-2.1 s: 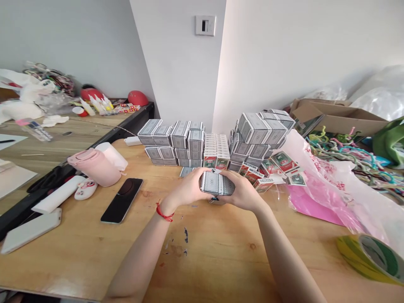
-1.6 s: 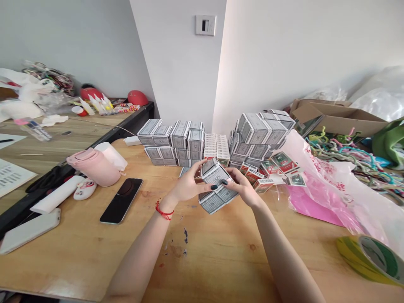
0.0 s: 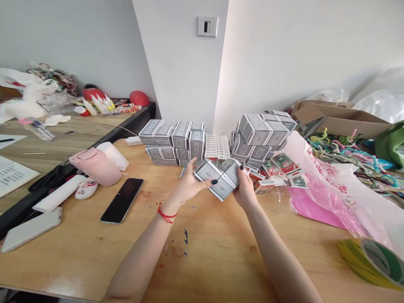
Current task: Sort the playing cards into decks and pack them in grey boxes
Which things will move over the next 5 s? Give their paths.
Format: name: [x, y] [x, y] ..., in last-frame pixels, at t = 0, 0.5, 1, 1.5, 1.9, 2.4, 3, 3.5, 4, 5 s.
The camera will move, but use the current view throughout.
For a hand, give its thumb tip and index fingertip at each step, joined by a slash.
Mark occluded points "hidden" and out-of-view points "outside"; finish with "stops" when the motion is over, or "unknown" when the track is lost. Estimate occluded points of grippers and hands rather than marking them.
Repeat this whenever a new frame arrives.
grey L-shaped box made of playing cards: [218, 178] [220, 177] [214, 182] [218, 190] [220, 189] [217, 194] [217, 189] [216, 186] [220, 177] [221, 165]
left hand: [212, 180]/[198, 159] [219, 180]/[200, 162] [211, 173]/[202, 156] [219, 184]/[218, 167] [216, 179]/[221, 174] [215, 178]/[219, 170] [213, 177]/[216, 175] [209, 173]/[210, 168] [213, 176]/[209, 164] [213, 176]/[204, 159]
right hand: [236, 169]/[232, 164] [224, 177]/[236, 165] [223, 185]/[221, 172] [216, 194]/[213, 182] [223, 185]/[221, 170] [222, 182]/[221, 169] [229, 176]/[228, 171] [226, 176]/[227, 172] [236, 169]/[235, 167] [233, 169]/[231, 164]

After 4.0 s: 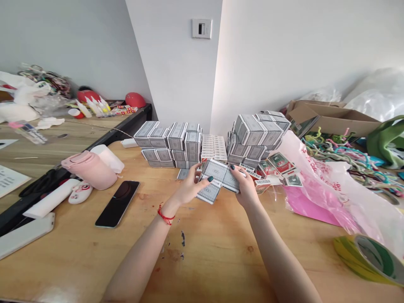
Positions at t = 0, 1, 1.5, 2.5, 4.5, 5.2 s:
grey L-shaped box made of playing cards: [217, 178] [216, 166] [222, 192] [217, 193] [218, 179] [208, 171]
left hand: [209, 177]/[205, 165] [209, 177]/[200, 160] [213, 183]/[212, 165] [211, 178]/[207, 170] [206, 174]/[205, 177] [204, 184]/[196, 160]
right hand: [231, 169]/[231, 168] [229, 170]/[227, 165] [230, 174]/[230, 163] [220, 183]/[220, 173] unknown

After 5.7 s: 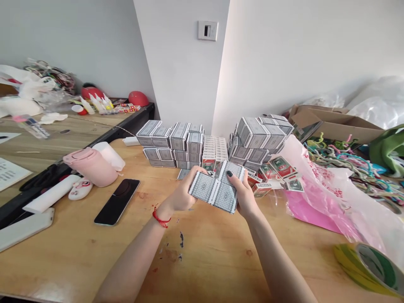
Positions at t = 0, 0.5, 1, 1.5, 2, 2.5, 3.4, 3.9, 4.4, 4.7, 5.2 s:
grey L-shaped box made of playing cards: [219, 188] [215, 186] [213, 186] [215, 185] [218, 184] [205, 160] [162, 124] stops
left hand: [201, 194]/[208, 177] [194, 184]/[207, 167] [207, 186]/[207, 171] [209, 186]/[210, 173] [209, 191]/[207, 173] [197, 172]/[197, 165] [153, 120]/[152, 131] [197, 183]/[195, 173] [194, 180]/[193, 173] [192, 179]/[187, 170] [192, 177]/[186, 169]
right hand: [231, 174]/[235, 164] [229, 184]/[236, 171] [220, 185]/[221, 173] [224, 184]/[221, 175] [231, 177]/[229, 177] [234, 174]/[228, 174] [207, 191]/[206, 194] [215, 185]/[213, 188] [209, 186]/[209, 176] [209, 184]/[209, 173] [215, 182]/[210, 178]

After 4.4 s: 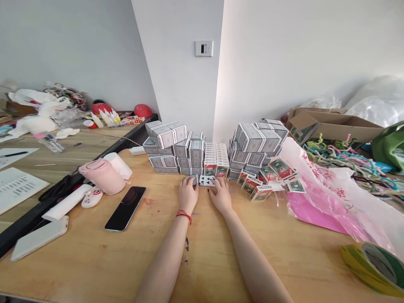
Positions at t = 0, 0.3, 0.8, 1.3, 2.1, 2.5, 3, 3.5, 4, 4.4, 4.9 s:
folded grey-backed playing card: [195, 180] [193, 179] [192, 177] [193, 176] [200, 178] [200, 180] [199, 184] [200, 186] [202, 187] [206, 186] [208, 188]
grey-backed playing card: hidden hidden [211, 179] [213, 178] [213, 183] [212, 187] [213, 192] [214, 195] [216, 195] [219, 191] [221, 193]
left hand: [197, 185]/[196, 178] [195, 184]/[191, 175] [195, 182]/[189, 175] [194, 181]/[190, 172] [203, 184]/[198, 173] [204, 186]/[199, 172] [202, 193]/[200, 176] [203, 195]/[202, 179] [205, 196]/[204, 180] [210, 195]/[207, 180] [211, 197]/[208, 182]
right hand: [212, 190]/[211, 180] [211, 188]/[212, 178] [217, 186]/[213, 183] [221, 183]/[220, 184] [219, 183]/[218, 185] [218, 186]/[215, 186] [217, 190]/[213, 191] [219, 192]/[213, 192] [220, 189]/[217, 193] [222, 188]/[223, 189] [223, 188]/[224, 190]

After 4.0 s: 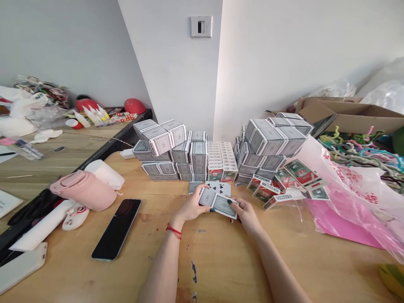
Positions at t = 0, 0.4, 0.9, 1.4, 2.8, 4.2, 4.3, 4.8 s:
folded grey-backed playing card: [208, 198] [212, 197] [215, 199] [217, 200] [221, 201] [202, 194] [205, 196] [210, 187]
grey-backed playing card: [225, 207] [229, 203] [231, 205] [233, 205] [234, 204] [207, 195] [211, 193] [221, 188]
folded grey-backed playing card: [194, 188] [194, 188] [194, 188] [194, 188] [194, 188] [180, 180] [180, 181] [197, 190]
left hand: [212, 209]/[210, 189] [218, 209]/[214, 189] [220, 211]/[215, 191] [223, 212]/[218, 193] [227, 210]/[223, 194] [178, 185]/[176, 186] [178, 186]/[174, 187] [200, 189]/[195, 185]
right hand: [230, 201]/[226, 204] [233, 200]/[233, 199] [234, 200]/[234, 200] [234, 200]/[234, 201] [231, 203]/[234, 193] [200, 200]/[206, 187] [206, 196]/[210, 186] [222, 190]/[225, 183]

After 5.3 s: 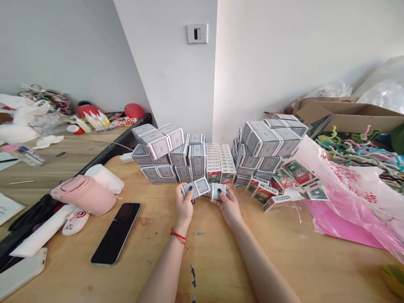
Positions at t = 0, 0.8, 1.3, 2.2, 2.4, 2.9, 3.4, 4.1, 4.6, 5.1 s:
folded grey-backed playing card: [201, 187] [206, 187] [207, 193] [210, 196] [210, 198] [210, 199] [214, 196] [212, 209] stops
grey-backed playing card: [218, 191] [220, 191] [221, 194] [220, 197] [220, 198] [219, 198] [221, 196] [218, 208] stops
folded grey-backed playing card: [189, 191] [195, 191] [196, 193] [200, 196] [201, 198] [203, 199] [205, 197] [205, 211] stops
left hand: [193, 189]/[188, 185] [194, 189]/[192, 185] [194, 189]/[195, 184] [197, 192]/[199, 187] [200, 194]/[202, 189] [200, 196]/[202, 190] [204, 193]/[203, 189] [207, 198]/[209, 192] [207, 197]/[211, 193] [201, 194]/[204, 191]
right hand: [220, 191]/[221, 187] [221, 191]/[223, 188] [220, 193]/[224, 184] [220, 195]/[219, 189] [219, 197]/[218, 190] [219, 197]/[217, 191] [226, 192]/[226, 183] [222, 200]/[218, 190] stops

